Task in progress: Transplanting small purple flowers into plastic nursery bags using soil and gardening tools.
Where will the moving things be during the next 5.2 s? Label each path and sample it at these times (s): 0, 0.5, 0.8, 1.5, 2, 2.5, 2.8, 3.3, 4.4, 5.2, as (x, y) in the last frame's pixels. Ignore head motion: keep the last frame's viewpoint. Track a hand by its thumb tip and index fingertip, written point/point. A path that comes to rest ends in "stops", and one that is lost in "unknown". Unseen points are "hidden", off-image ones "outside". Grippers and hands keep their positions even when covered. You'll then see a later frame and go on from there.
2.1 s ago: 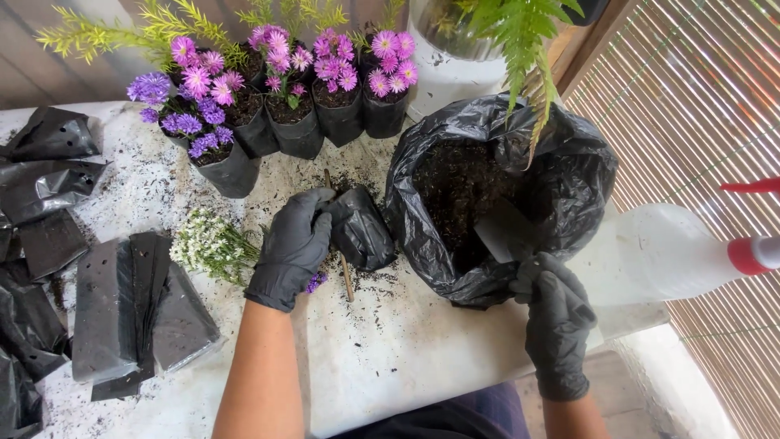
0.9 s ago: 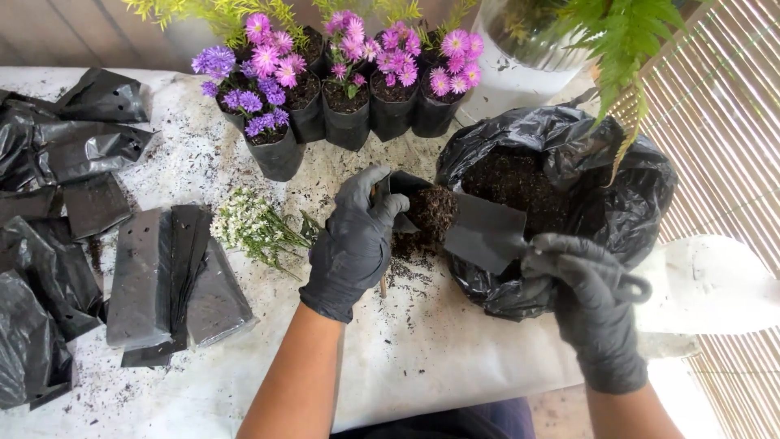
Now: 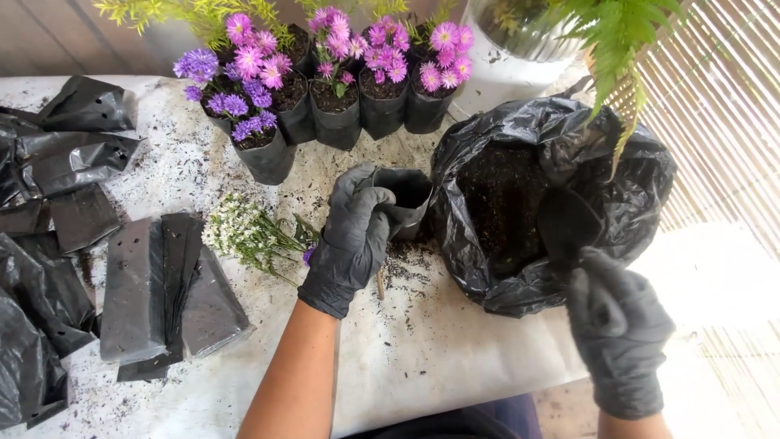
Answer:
black garden trowel: (578, 246) (553, 259) (556, 252) (534, 240) (551, 210) (568, 253) (553, 253) (575, 253) (501, 203) (547, 267)
left hand: (385, 202)/(378, 175) (422, 239)/(395, 201) (428, 234)/(367, 154) (432, 237)/(387, 172) (428, 234)/(390, 171) (430, 235)/(392, 169) (429, 237)/(388, 169) (430, 236)/(381, 165) (425, 232)/(386, 171) (428, 232)/(384, 163)
right hand: (580, 273)/(587, 258) (577, 283)/(564, 276) (583, 283)/(578, 265) (581, 261)/(567, 250) (559, 253)/(562, 230) (580, 276)/(583, 264) (577, 273)/(573, 260) (609, 283)/(603, 268) (524, 222)/(518, 212) (576, 284)/(570, 285)

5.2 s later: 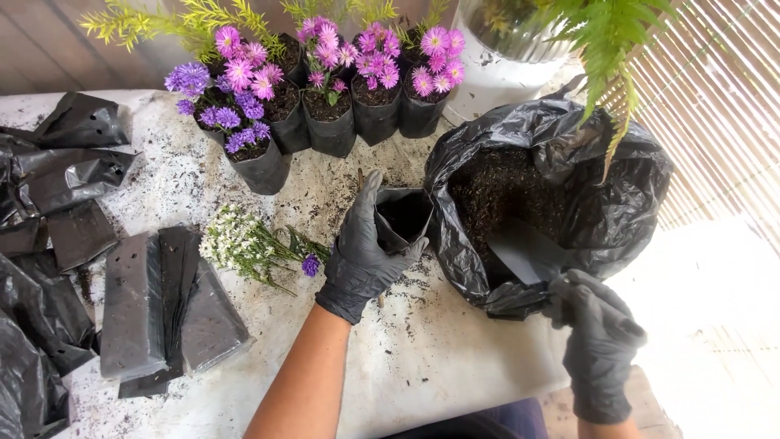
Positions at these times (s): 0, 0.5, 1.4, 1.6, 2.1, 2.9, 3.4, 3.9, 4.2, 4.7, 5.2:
black garden trowel: (546, 268) (559, 249) (466, 217) (534, 206) (564, 260) (571, 249) (529, 249) (545, 211) (552, 223) (551, 257) (561, 250)
right hand: (576, 284)/(570, 285) (589, 279)/(584, 267) (555, 222)/(481, 192) (552, 230)/(549, 225) (583, 279)/(586, 274) (602, 280)/(596, 267) (587, 266)/(566, 252) (560, 220)/(563, 220) (562, 253)/(562, 230) (580, 274)/(574, 268) (599, 278)/(591, 267)

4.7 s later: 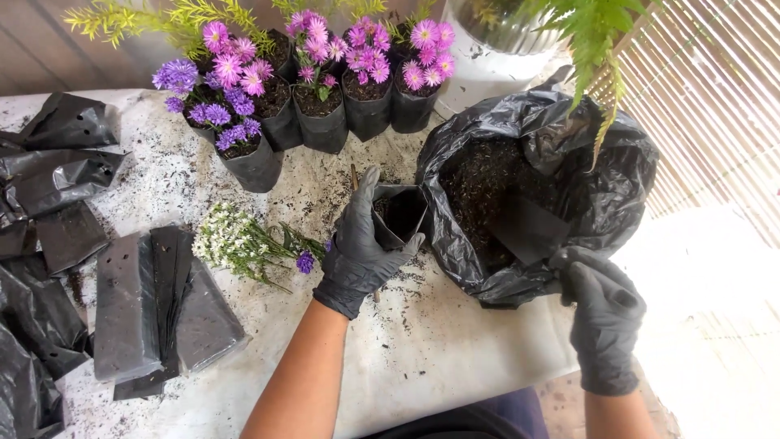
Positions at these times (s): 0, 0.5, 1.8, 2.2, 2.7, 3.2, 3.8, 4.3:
black garden trowel: (546, 248) (556, 239) (521, 199) (556, 274) (541, 245) (568, 239) (499, 229) (460, 229)
right hand: (574, 263)/(569, 257) (593, 266)/(585, 255) (555, 232)/(549, 227) (588, 291)/(584, 284) (575, 260)/(567, 254) (609, 265)/(600, 257) (543, 228)/(529, 224) (488, 234)/(498, 254)

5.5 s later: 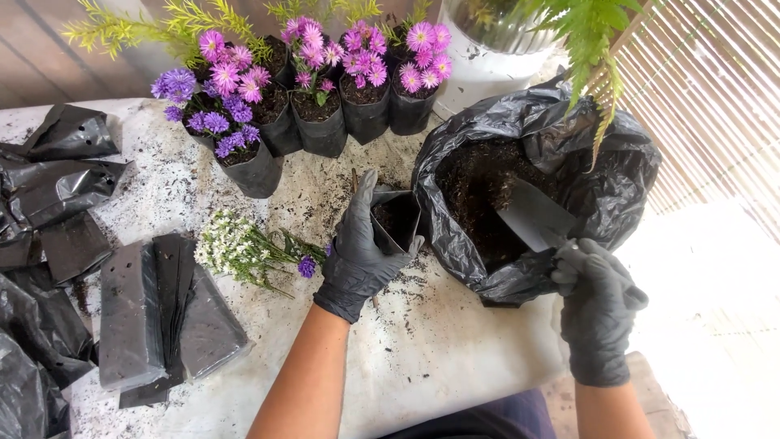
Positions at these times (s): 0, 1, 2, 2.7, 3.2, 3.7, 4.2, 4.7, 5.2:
black garden trowel: (553, 234) (425, 222) (529, 237) (542, 239) (426, 216) (545, 232) (509, 237) (501, 251) (501, 251)
thin wooden stick: (355, 183) (355, 183) (355, 183) (355, 183) (355, 183) (355, 183) (355, 183) (372, 266) (492, 191)
left hand: (418, 238)/(370, 173) (421, 237)/(374, 175) (424, 236)/(378, 171) (422, 236)/(374, 171) (422, 235)/(375, 175) (409, 243)/(389, 194) (395, 238)/(392, 206) (372, 208)/(381, 204) (350, 201)/(359, 193)
right hand: (584, 254)/(580, 245) (461, 228)/(459, 220) (561, 248)/(555, 235) (598, 243)/(582, 231) (470, 209)/(464, 207) (567, 256)/(570, 245) (526, 269)/(502, 266) (381, 309)/(362, 289) (594, 148)/(589, 134)

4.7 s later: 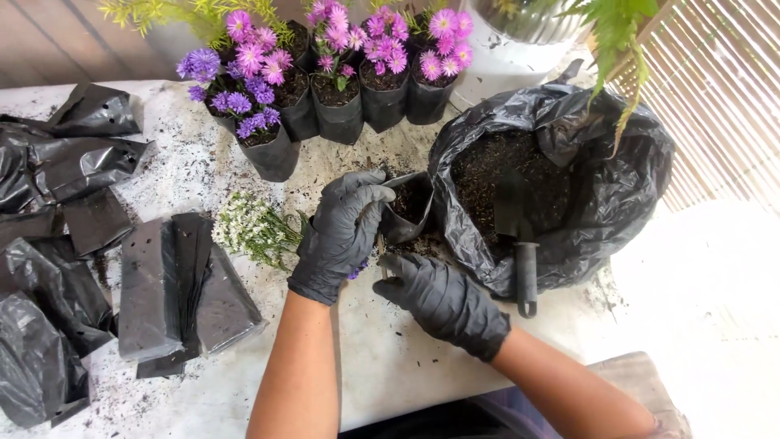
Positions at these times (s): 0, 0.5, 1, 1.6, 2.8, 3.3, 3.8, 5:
small black plastic nursery bag: (406, 207) (394, 202) (389, 199) (385, 200) (374, 200) (378, 197) (368, 197) (387, 217)
thin wooden stick: (383, 254) (506, 182) (473, 158) (413, 181) (391, 187) (428, 174) (392, 183) (405, 190)
left hand: (385, 195)/(394, 191) (365, 187)/(374, 180) (383, 223)/(384, 196) (382, 204)/(378, 192) (361, 201)/(355, 188) (375, 203)/(358, 173) (377, 205)/(374, 201) (386, 214)/(365, 173)
right hand: (391, 294)/(373, 274) (615, 135)/(610, 122) (529, 108)/(528, 95) (416, 154)/(407, 144) (391, 163)/(385, 133) (438, 144)/(443, 103) (393, 162)/(384, 131) (410, 164)/(401, 150)

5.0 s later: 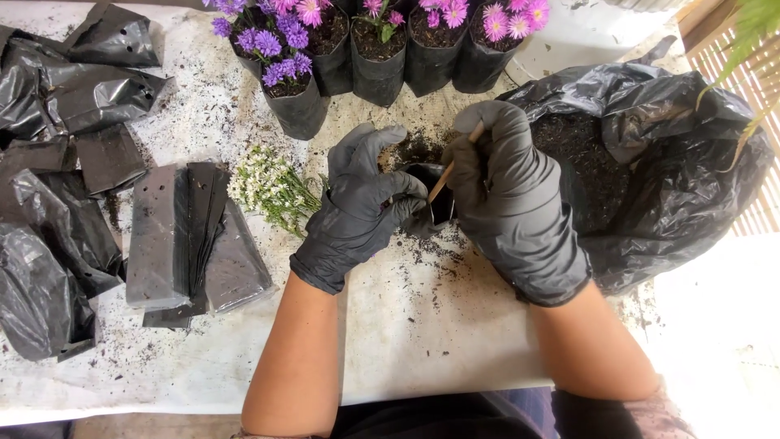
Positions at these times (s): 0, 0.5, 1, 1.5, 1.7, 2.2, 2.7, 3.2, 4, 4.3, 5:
small black plastic nursery bag: (423, 199) (428, 199) (432, 195) (433, 192) (428, 195) (433, 184) (422, 182) (415, 184) (412, 185) (424, 182) (424, 184)
thin wooden stick: (448, 171) (456, 180) (498, 154) (503, 183) (458, 181) (488, 173) (481, 166) (446, 181) (477, 167) (490, 162) (484, 277)
left hand: (422, 195)/(405, 146) (422, 209)/(409, 148) (401, 203)/(416, 193) (419, 176)/(378, 199) (427, 205)/(392, 210) (405, 156)/(398, 150) (397, 200)/(414, 187) (422, 207)/(417, 186) (423, 198)/(420, 189) (417, 213)/(413, 199) (408, 182)/(401, 143)
right hand: (468, 146)/(461, 128) (474, 158)/(463, 132) (547, 121)/(546, 113) (534, 141)/(544, 129) (479, 162)/(476, 145) (509, 139)/(526, 129) (500, 136)/(519, 100) (451, 155)/(453, 131) (455, 175)/(425, 138) (506, 128)/(516, 122) (487, 401)/(498, 394)

